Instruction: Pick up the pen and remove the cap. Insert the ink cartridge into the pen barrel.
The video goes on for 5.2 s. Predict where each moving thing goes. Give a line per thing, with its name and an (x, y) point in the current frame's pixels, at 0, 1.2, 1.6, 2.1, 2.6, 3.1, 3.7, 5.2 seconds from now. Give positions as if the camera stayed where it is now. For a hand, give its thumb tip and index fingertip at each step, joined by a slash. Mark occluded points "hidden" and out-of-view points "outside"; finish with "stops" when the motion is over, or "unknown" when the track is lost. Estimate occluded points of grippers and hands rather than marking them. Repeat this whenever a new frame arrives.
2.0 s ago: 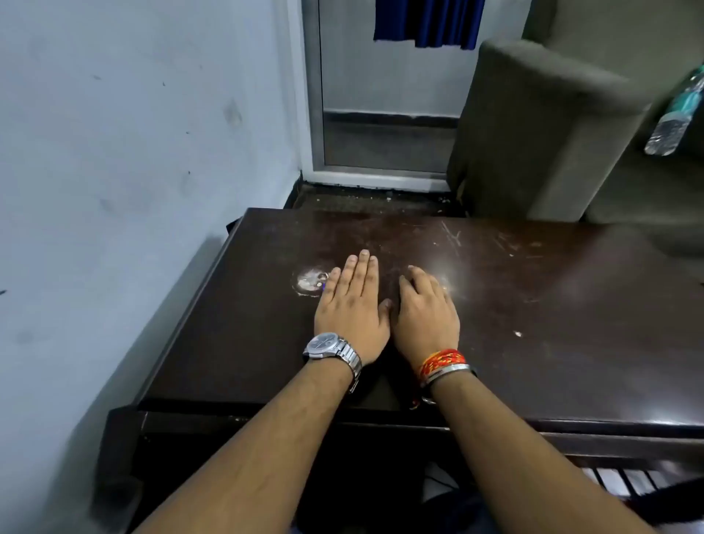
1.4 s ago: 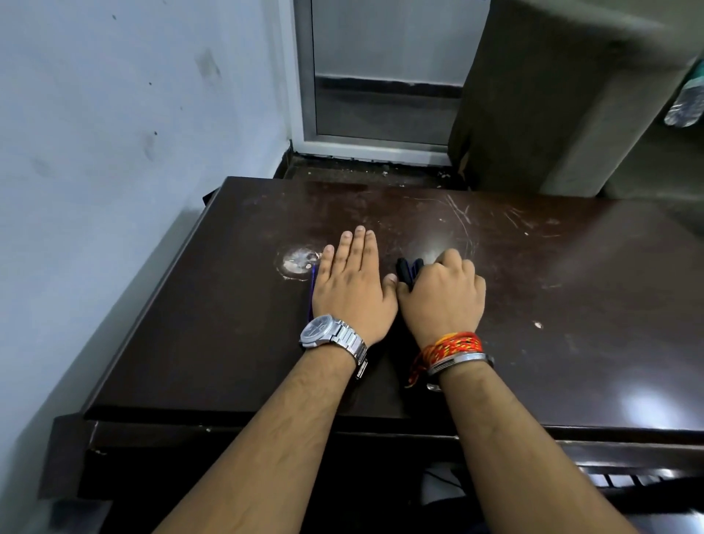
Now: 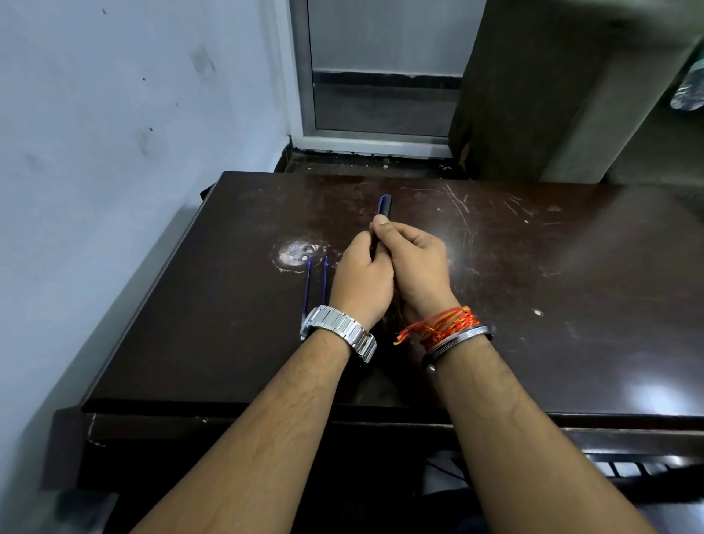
black pen barrel: (376, 247) (378, 270) (384, 273) (388, 270) (386, 266) (390, 268) (392, 267) (377, 269)
black pen cap with blue clip: (383, 207) (416, 261) (416, 267) (416, 275) (416, 284) stops
black pen grip with blue tip: hidden (378, 247) (386, 251) (391, 238) (387, 239) (391, 241) (396, 242) hidden
left hand: (384, 234)/(393, 245) (388, 267)/(386, 281) (392, 272)/(393, 278) (393, 270)/(392, 278) (391, 267)/(390, 265) (393, 269)/(395, 270) (394, 272)/(396, 276) (382, 267)/(376, 282)
right hand: (372, 221)/(361, 235) (401, 278)/(427, 278) (408, 231)/(417, 263) (385, 245)/(383, 257) (399, 236)/(400, 227) (399, 241)/(402, 233) (387, 247)/(403, 237) (404, 275)/(405, 271)

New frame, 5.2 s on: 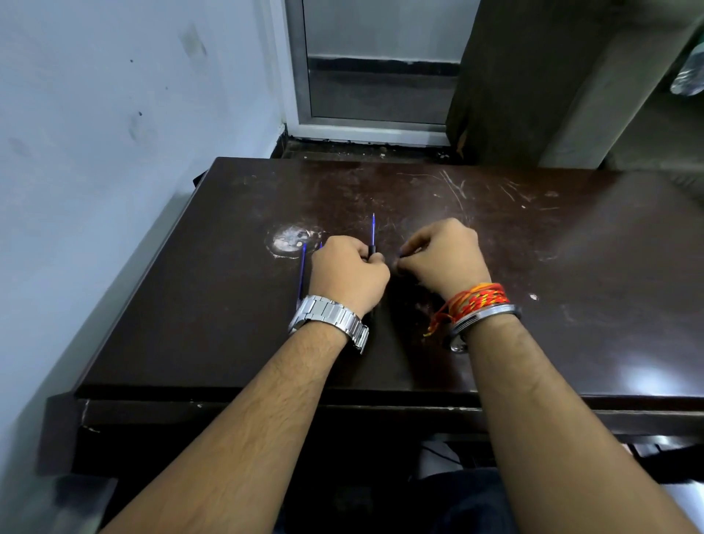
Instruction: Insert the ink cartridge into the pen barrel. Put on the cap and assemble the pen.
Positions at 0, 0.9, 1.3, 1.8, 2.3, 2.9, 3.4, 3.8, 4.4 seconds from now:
black pen barrel: (372, 253) (392, 263) (345, 250) (330, 248) (326, 249) (343, 242) (361, 246) stops
blue ink refill: (373, 232) (417, 217) (419, 236) hidden hidden hidden hidden hidden hidden
blue ink refill: (320, 247) (320, 247) hidden hidden hidden (359, 229) (411, 197) (403, 200) (356, 214)
left hand: (377, 251)/(371, 266) (399, 264)/(394, 276) (350, 256)/(338, 269) (325, 266)/(318, 265) (323, 269)/(314, 264) (348, 249)/(341, 264) (360, 252)/(378, 258) (369, 247)/(384, 257) (360, 239)/(378, 240)
right hand: (399, 260)/(400, 256) (416, 207)/(413, 213) (418, 241)/(418, 248) (427, 238)/(429, 242) (389, 232)/(391, 245) (351, 240)/(355, 260) (422, 185)/(411, 194) (413, 184)/(403, 196) (393, 193)/(382, 231)

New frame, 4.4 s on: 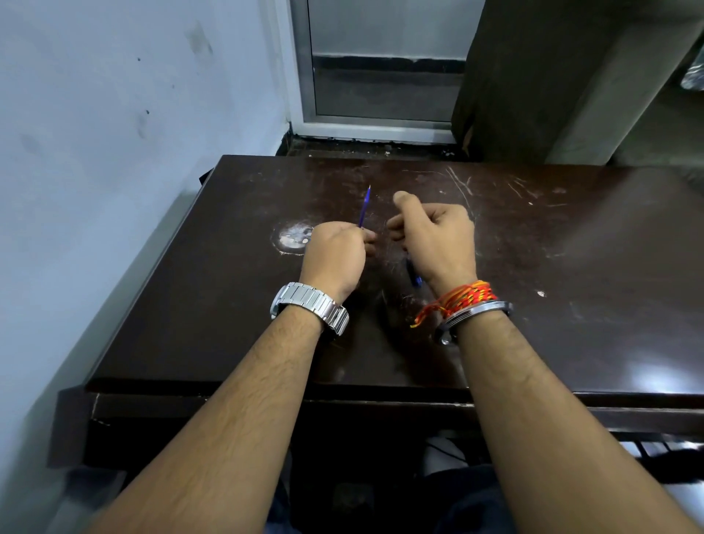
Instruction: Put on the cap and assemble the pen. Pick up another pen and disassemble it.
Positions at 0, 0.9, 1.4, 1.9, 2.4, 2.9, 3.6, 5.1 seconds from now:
black pen barrel: (366, 238) (360, 234) (374, 271) (385, 278) (380, 274) (382, 273) (382, 272) (375, 247)
black pen grip with blue tip: (414, 273) (405, 242) (400, 224) (408, 191) (402, 193) (403, 191) (402, 195) (381, 215)
blue ink refill: (364, 209) (363, 214) (374, 222) (394, 234) (386, 230) (389, 232) (388, 231) hidden
left hand: (367, 235)/(385, 237) (369, 240)/(377, 239) (390, 252)/(381, 243) (402, 269)/(400, 262) (401, 260)/(406, 247) (395, 264)/(397, 256) (394, 262)/(399, 258) (384, 247)/(387, 234)
right hand: (400, 190)/(389, 228) (402, 261)/(409, 252) (403, 210)/(396, 217) (413, 187)/(413, 179) (409, 188)/(406, 179) (411, 186)/(409, 175) (408, 189)/(406, 181) (383, 206)/(375, 208)

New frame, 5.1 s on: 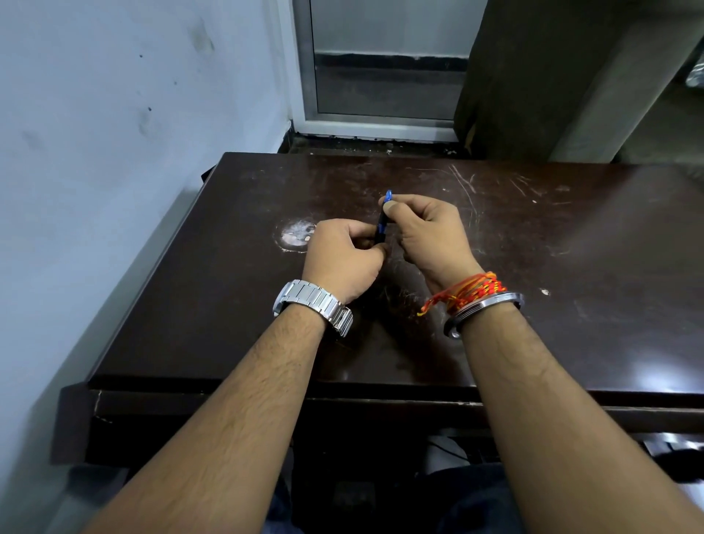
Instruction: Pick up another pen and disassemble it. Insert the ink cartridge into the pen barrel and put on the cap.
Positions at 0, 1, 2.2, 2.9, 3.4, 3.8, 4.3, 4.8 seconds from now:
black pen barrel: (378, 244) (379, 234) (375, 233) (376, 233) (378, 230) (377, 236) (367, 236) (365, 242)
black pen grip with blue tip: (385, 211) (386, 205) (378, 203) (379, 203) (380, 202) (380, 205) (369, 209) (365, 211)
left hand: (387, 244)/(390, 231) (388, 240)/(384, 216) (388, 234)/(372, 222) (393, 236)/(376, 236) (388, 232)/(386, 243) (388, 243)/(391, 233) (379, 239)/(376, 236) (376, 240)/(371, 236)
right hand: (386, 203)/(379, 205) (379, 212)/(387, 200) (365, 216)/(370, 212) (369, 215)/(372, 209) (367, 216)/(371, 211) (369, 216)/(373, 210) (385, 197)/(386, 213) (411, 252)/(426, 248)

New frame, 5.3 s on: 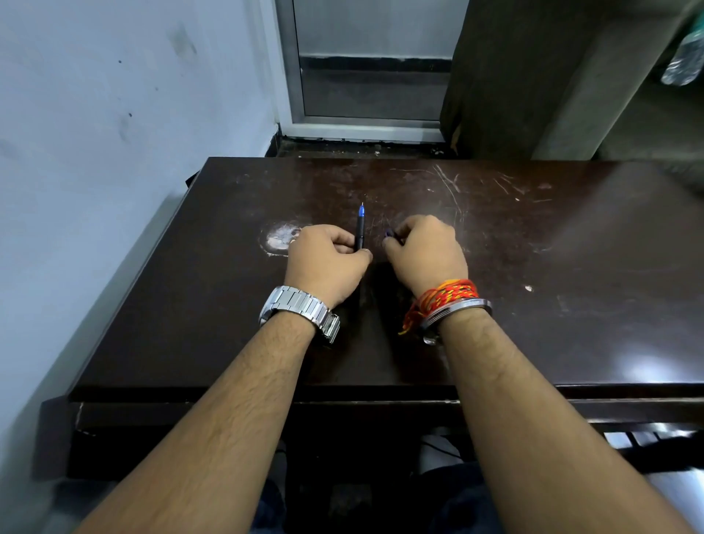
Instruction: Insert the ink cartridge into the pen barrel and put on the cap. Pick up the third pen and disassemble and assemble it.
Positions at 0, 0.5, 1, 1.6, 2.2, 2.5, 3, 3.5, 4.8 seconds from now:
black pen barrel: (359, 247) (377, 254) (372, 245) (362, 244) (318, 258) (318, 257) (317, 256) hidden hidden
black pen cap with blue clip: (392, 235) (406, 192) (389, 201) (367, 214) (317, 242) (316, 243) (317, 241) (317, 241) hidden
black pen grip with blue tip: (361, 220) (385, 231) (380, 223) hidden hidden hidden hidden hidden hidden
black pen with blue tip: hidden hidden hidden hidden hidden hidden (422, 246) (433, 235) (334, 226)
black pen cap with blue clip: hidden hidden hidden hidden hidden hidden (420, 238) (430, 226) (412, 189)
left hand: (371, 249)/(363, 246) (383, 264)/(383, 258) (379, 250)/(383, 239) (367, 250)/(366, 229) (323, 262)/(311, 260) (317, 267)/(306, 264) (315, 265)/(304, 263) (326, 249)/(313, 261) (342, 227)/(347, 250)
right hand: (388, 234)/(395, 240) (412, 182)/(408, 186) (392, 190)/(389, 195) (368, 206)/(361, 186) (380, 219)/(382, 220) (391, 234)/(393, 237) (421, 252)/(434, 253) (432, 237)/(438, 241) (400, 188)/(401, 207)

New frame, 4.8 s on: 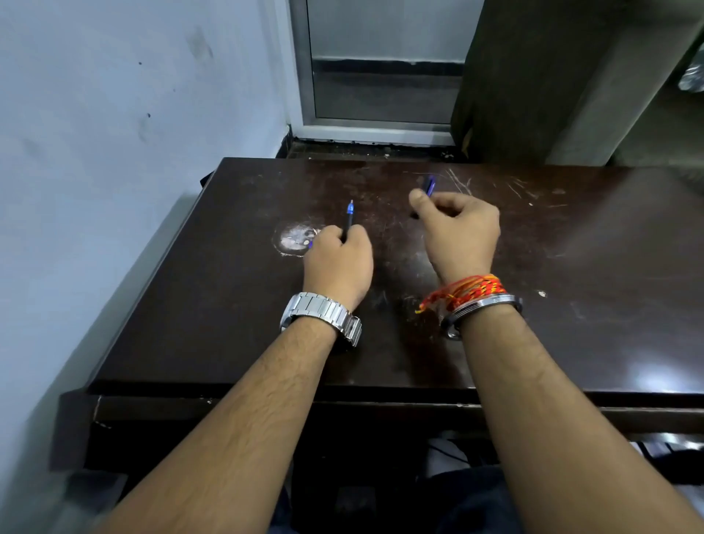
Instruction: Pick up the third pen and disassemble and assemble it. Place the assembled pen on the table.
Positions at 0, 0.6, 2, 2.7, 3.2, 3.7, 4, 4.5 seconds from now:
black pen with blue tip: (348, 227) (372, 244) (382, 239) stops
left hand: (355, 228)/(360, 251) (386, 250)/(382, 263) (389, 251)/(383, 249) (388, 247)/(383, 246) (389, 247)/(387, 245) stops
right hand: (415, 190)/(415, 209) (396, 216)/(410, 240) (376, 216)/(385, 214) (379, 215)/(384, 212) (375, 213)/(391, 209) (387, 220)/(391, 207) (380, 222)/(391, 209) (379, 216)/(391, 207)

